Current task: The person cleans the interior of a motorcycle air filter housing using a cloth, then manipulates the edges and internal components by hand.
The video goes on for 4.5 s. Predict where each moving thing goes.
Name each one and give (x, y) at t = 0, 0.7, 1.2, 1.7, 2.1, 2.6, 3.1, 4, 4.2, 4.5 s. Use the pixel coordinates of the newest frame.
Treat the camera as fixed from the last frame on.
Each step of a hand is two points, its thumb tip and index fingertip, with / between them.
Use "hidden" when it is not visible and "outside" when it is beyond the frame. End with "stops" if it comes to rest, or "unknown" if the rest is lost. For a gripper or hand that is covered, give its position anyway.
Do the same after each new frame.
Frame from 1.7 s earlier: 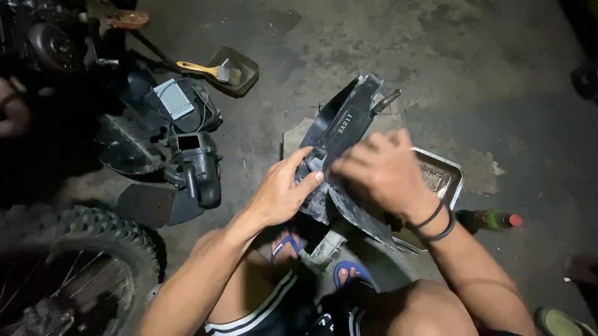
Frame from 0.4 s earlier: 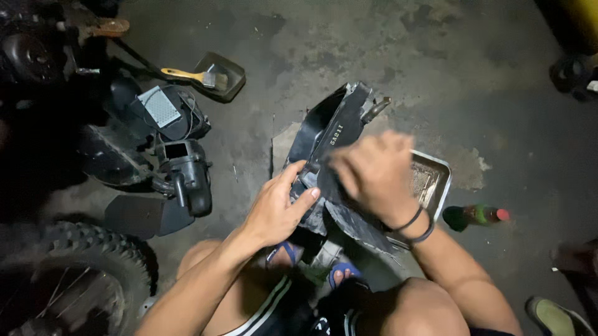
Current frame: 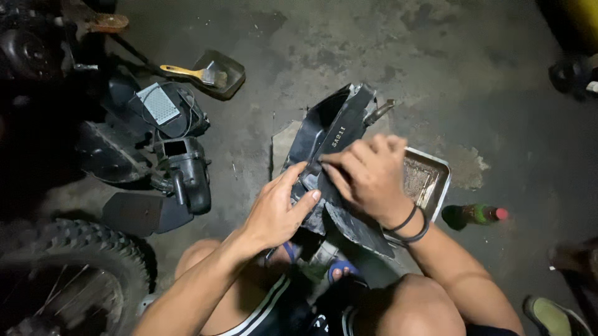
black plastic air filter housing: (331, 168) (338, 169) (342, 170) stops
grey cleaning cloth: (332, 177) (371, 129) (376, 124) (373, 164) (381, 151) (372, 128) (367, 161) (390, 140) (393, 131) (393, 135)
left hand: (314, 197)/(307, 167) (325, 195)/(311, 166) (329, 198)/(316, 170) (328, 196)/(316, 170) (330, 199)/(317, 171) (333, 199)/(318, 172) (328, 197)/(312, 169) (331, 201)/(319, 172) stops
right hand: (330, 163)/(328, 158) (370, 100)/(381, 114) (381, 108)/(380, 121) (356, 145)/(369, 144) (375, 122)/(392, 120) (374, 116)/(371, 124) (352, 123)/(359, 130) (393, 103)/(399, 110) (405, 97)/(408, 101) (394, 105)/(403, 110)

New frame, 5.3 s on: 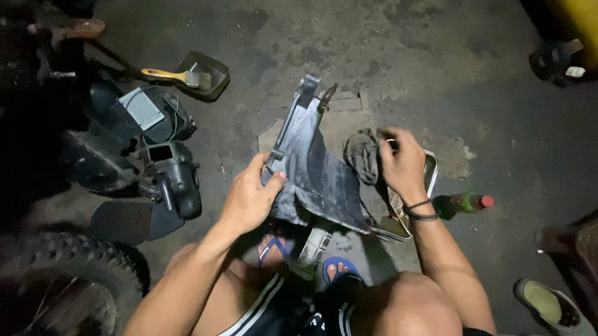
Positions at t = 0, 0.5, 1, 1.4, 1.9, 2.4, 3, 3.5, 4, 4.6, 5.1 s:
grey cleaning cloth: (363, 154) (373, 157) (306, 163) (322, 167) (330, 182) (311, 175) (323, 149) (304, 158) (302, 155) (300, 162) (308, 152)
left hand: (283, 176)/(278, 161) (293, 177)/(286, 157) (291, 169)/(285, 153) (293, 171)/(284, 155) (294, 179)/(286, 160) (294, 181)/(284, 160) (297, 182)/(286, 158) (296, 179)/(284, 157) (294, 178)/(284, 156) (300, 186)/(290, 160) (297, 183)/(286, 159)
right hand: (381, 142)/(383, 132) (374, 150)/(376, 143) (315, 170)/(310, 162) (325, 162)/(313, 155) (333, 199)/(321, 197) (315, 175)/(311, 170) (322, 144)/(316, 135) (308, 160)/(299, 159) (305, 156)/(295, 151) (305, 170)/(297, 170) (303, 160)/(301, 147)

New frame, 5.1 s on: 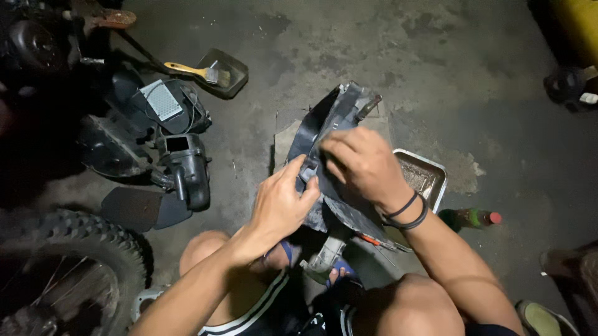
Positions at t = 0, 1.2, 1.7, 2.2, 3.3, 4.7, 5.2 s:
black plastic air filter housing: (332, 166) (334, 167) (336, 170) (334, 170) (334, 169) (329, 168) (318, 180)
grey cleaning cloth: (327, 151) (355, 100) (358, 104) (360, 101) (355, 96) (422, 85) (391, 121)
left hand: (314, 181)/(305, 157) (322, 185)/(309, 161) (323, 186)/(311, 161) (324, 185)/(312, 161) (320, 183)/(310, 161) (304, 175)/(294, 157) (304, 169)/(284, 149)
right hand: (322, 159)/(321, 146) (345, 114)/(340, 106) (363, 98)/(354, 97) (358, 103)/(357, 92) (340, 106)/(337, 102) (442, 63)/(442, 53) (404, 129)/(405, 88)

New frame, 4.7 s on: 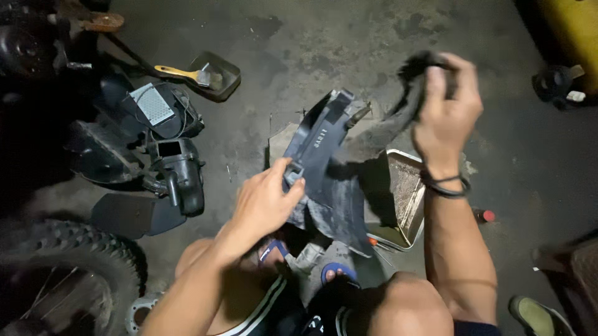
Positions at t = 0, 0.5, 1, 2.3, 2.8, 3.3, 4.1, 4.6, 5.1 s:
black plastic air filter housing: (325, 173) (314, 186) (321, 181) stops
grey cleaning cloth: (416, 89) (386, 125) (355, 158) (331, 112) (316, 119) (311, 122) stops
left hand: (300, 180)/(290, 161) (300, 174)/(279, 154) (316, 189)/(320, 174) (304, 148)/(290, 157) (298, 159)/(285, 171) (310, 133)/(296, 146) (306, 155)/(296, 160) (299, 166)/(293, 174) (306, 159)/(296, 164)
right hand: (436, 68)/(435, 57) (399, 132)/(399, 91) (372, 154)/(370, 137) (366, 105)/(362, 99) (344, 102)/(337, 95) (328, 118)/(322, 111) (328, 118)/(324, 104) (328, 88)/(327, 90) (327, 108)/(325, 104)

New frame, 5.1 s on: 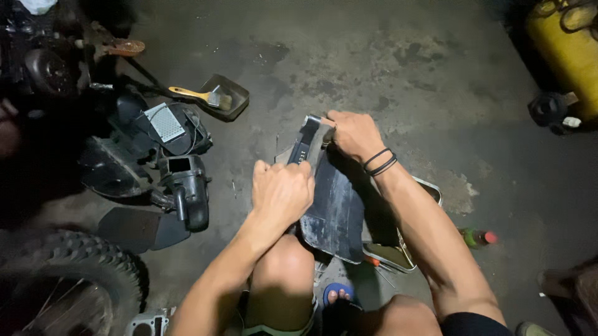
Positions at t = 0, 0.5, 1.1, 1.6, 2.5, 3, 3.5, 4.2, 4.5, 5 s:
black plastic air filter housing: (327, 194) (327, 194) (327, 194) (327, 194) (319, 205) (323, 208) (317, 200) stops
grey cleaning cloth: (318, 143) (319, 140) (322, 135) (314, 147) (386, 77) (392, 137) (313, 195) (327, 166) (329, 219) (414, 141)
left hand: (311, 176)/(301, 181) (304, 175)/(301, 182) (309, 154)/(303, 160) (299, 194)/(300, 197) (317, 166)/(287, 139) (307, 165)/(287, 141) (289, 153)/(296, 144) (288, 153)/(294, 147) (290, 153)/(296, 147) (285, 159)/(273, 144)
right hand: (331, 129)/(329, 126) (338, 112)/(332, 111) (334, 133)/(335, 130) (325, 114)/(317, 114) (421, 63)/(415, 43) (423, 119)/(403, 102) (323, 218)/(313, 169) (328, 183)/(323, 149) (347, 238)/(326, 221) (419, 147)/(416, 104)

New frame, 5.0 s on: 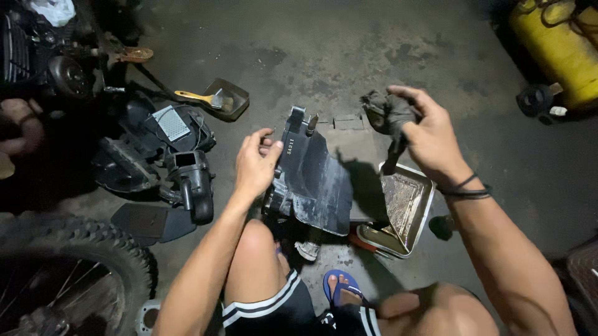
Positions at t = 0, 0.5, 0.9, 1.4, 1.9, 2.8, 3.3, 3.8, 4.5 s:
black plastic air filter housing: (308, 177) (315, 179) (333, 202) (307, 205) (308, 221) (299, 206) (318, 213) (307, 190) (289, 149)
grey cleaning cloth: (391, 119) (367, 153) (392, 160) (392, 153) (405, 148) (410, 144) (402, 141) (396, 146) (386, 156)
left hand: (280, 143)/(269, 132) (311, 154)/(288, 134) (321, 213)/(294, 183) (280, 197)/(250, 158) (285, 189)/(288, 155) (268, 183)/(260, 142) (290, 214)/(276, 183) (278, 208)/(272, 187) (258, 125)/(240, 122)
right hand: (395, 124)/(390, 87) (380, 158)/(367, 125) (406, 156)/(397, 123) (406, 150)/(405, 116) (408, 142)/(409, 110) (393, 142)/(405, 119) (404, 124)/(412, 107) (407, 124)/(419, 104) (394, 137)/(393, 117)

